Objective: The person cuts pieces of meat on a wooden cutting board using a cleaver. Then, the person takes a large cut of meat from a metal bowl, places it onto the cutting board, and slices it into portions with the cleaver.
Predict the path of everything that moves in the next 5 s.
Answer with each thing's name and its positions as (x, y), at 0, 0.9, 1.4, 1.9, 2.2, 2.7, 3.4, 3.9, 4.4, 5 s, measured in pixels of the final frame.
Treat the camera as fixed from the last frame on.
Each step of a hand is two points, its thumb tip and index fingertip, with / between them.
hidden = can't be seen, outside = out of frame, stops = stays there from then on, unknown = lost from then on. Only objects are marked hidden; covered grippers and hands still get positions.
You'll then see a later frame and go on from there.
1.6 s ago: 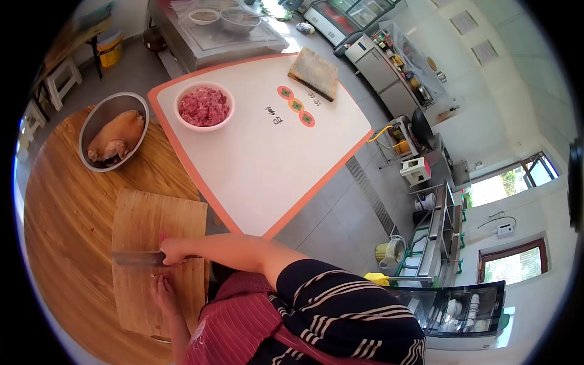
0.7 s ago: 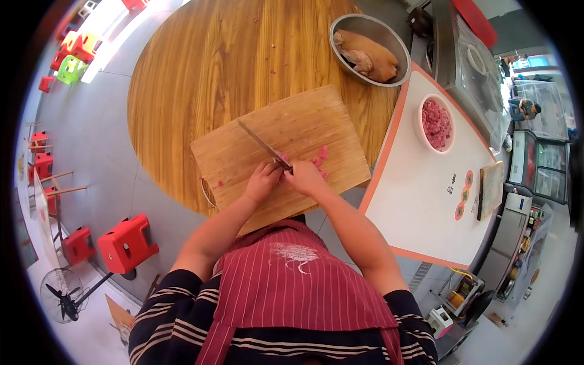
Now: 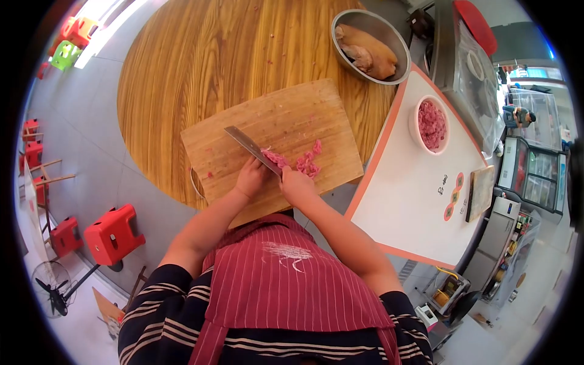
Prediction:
steel cleaver with dark handle: (254, 151) (262, 159) (281, 139) (246, 139) (309, 128) (274, 166) (277, 162) (268, 136) (283, 174) (310, 133)
left hand: (268, 171)/(272, 162) (267, 172)/(271, 164) (269, 171)/(271, 164) (269, 166)/(273, 157) (278, 170)/(281, 163) (275, 172)/(280, 167) (274, 174)/(277, 168) (278, 171)/(280, 165) (279, 178)/(283, 171) (283, 177)/(285, 173)
right hand: (281, 181)/(288, 177) (288, 189)/(295, 186) (298, 172)/(305, 172) (279, 168)/(282, 167) (310, 161)/(312, 166) (299, 197)/(305, 194) (302, 191)/(307, 189) (288, 167)/(293, 166) (305, 204)/(310, 199) (305, 170)/(310, 173)

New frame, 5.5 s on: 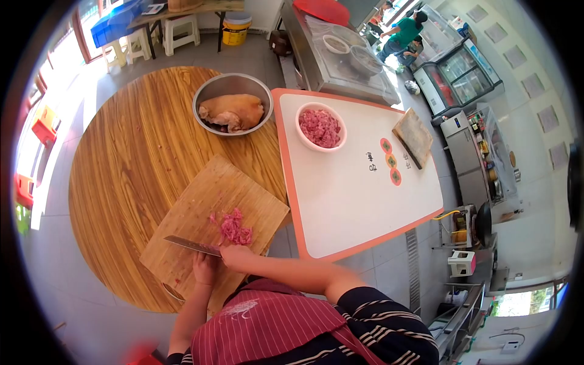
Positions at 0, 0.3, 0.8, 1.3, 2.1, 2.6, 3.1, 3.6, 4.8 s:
steel cleaver with dark handle: (193, 245) (205, 237) (210, 225) (210, 252) (210, 250) (201, 218) (189, 245) (211, 249) (185, 236)
right hand: (225, 258)/(229, 257) (233, 250)/(236, 245) (240, 242)/(241, 234) (243, 261)/(245, 259) (243, 259)/(246, 257) (222, 239)/(227, 237) (218, 253)/(223, 250) (233, 257)/(239, 254) (213, 247)/(217, 246)

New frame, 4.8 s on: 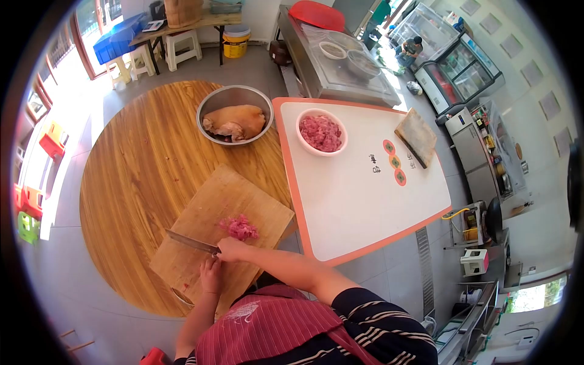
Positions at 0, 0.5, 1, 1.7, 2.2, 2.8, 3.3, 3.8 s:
steel cleaver with dark handle: (193, 243) (208, 258) (217, 250) (215, 252) (198, 238) (196, 242) (191, 252) (200, 262)
left hand: (219, 266)/(220, 260) (221, 267)/(220, 262) (220, 269)/(220, 264) (218, 270)/(218, 266) (217, 272)/(218, 269) (218, 275)/(218, 269) stops
right hand: (221, 253)/(225, 252) (237, 268)/(240, 268) (240, 263)/(243, 258) (235, 263)/(239, 259) (220, 260)/(225, 257) (218, 261)/(223, 259) (217, 269)/(221, 265) (223, 275)/(228, 271)

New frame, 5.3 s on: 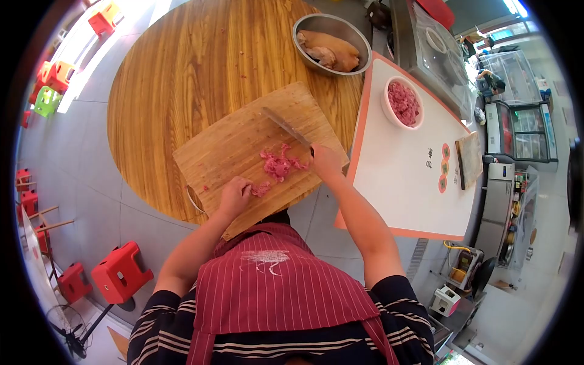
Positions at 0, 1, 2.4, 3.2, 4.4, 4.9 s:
steel cleaver with dark handle: (287, 129) (295, 167) (419, 158) (414, 159) (392, 158) (361, 148)
pile of small pink meat slices: (279, 166) (285, 157) (407, 103) hidden hidden hidden
large skin-on cut of pork: (328, 50) (328, 50) (328, 50) (335, 49) (341, 24) (302, 105)
left hand: (249, 188)/(250, 185) (298, 159)/(293, 144) (420, 99)/(419, 91) (326, 55)/(339, 53) (342, 11)/(342, 2) (289, 81)/(296, 74)
right hand: (310, 155)/(313, 151) (297, 202)/(301, 207) (410, 182)/(410, 188) (405, 185)/(404, 190) (386, 186)/(385, 192) (358, 183)/(357, 189)

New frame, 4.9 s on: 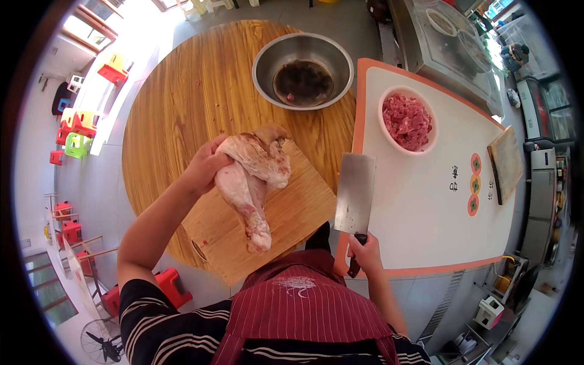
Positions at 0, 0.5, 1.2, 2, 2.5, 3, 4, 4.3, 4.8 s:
steel cleaver with dark handle: (355, 194) (304, 216) (313, 217) (295, 215) (253, 228) (252, 229) (245, 233) (236, 235) (230, 231)
large skin-on cut of pork: (252, 181) (227, 221) (229, 229) (251, 220) (246, 220) (249, 218) stops
left hand: (232, 158)/(244, 142) (214, 212)/(216, 190) (211, 211)/(216, 202) (205, 241)/(200, 238) (216, 223)/(215, 223) (225, 218)/(224, 216) (222, 222)/(222, 223) stops
right hand: (351, 237)/(352, 242) (307, 254)/(313, 254) (315, 254)/(319, 251) (303, 259)/(309, 255) (271, 259)/(280, 261) (268, 260)/(277, 262) (263, 265)/(271, 266) (253, 262)/(262, 265) (242, 259)/(251, 262)

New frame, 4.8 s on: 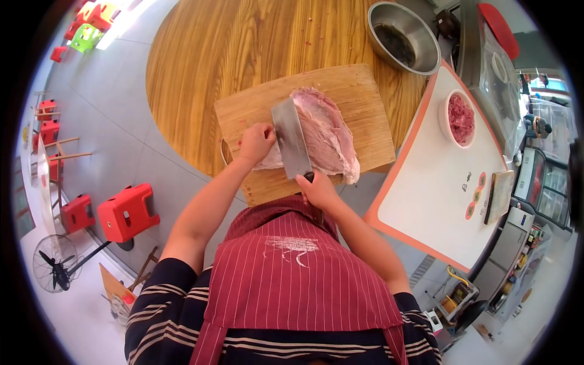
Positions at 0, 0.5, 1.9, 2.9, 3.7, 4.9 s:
steel cleaver with dark handle: (291, 140) (287, 141) (301, 154) (324, 134) (291, 143) (321, 150)
left hand: (271, 133)/(271, 130) (265, 131)/(267, 133) (278, 149)/(277, 150) (259, 148)/(257, 145) (271, 160)/(272, 156) (273, 140)/(273, 136)
right hand: (296, 175)/(301, 182) (291, 173)/(295, 182) (310, 192)/(314, 196) (324, 175)/(326, 185) (301, 183)/(305, 191) (326, 193)/(328, 197)

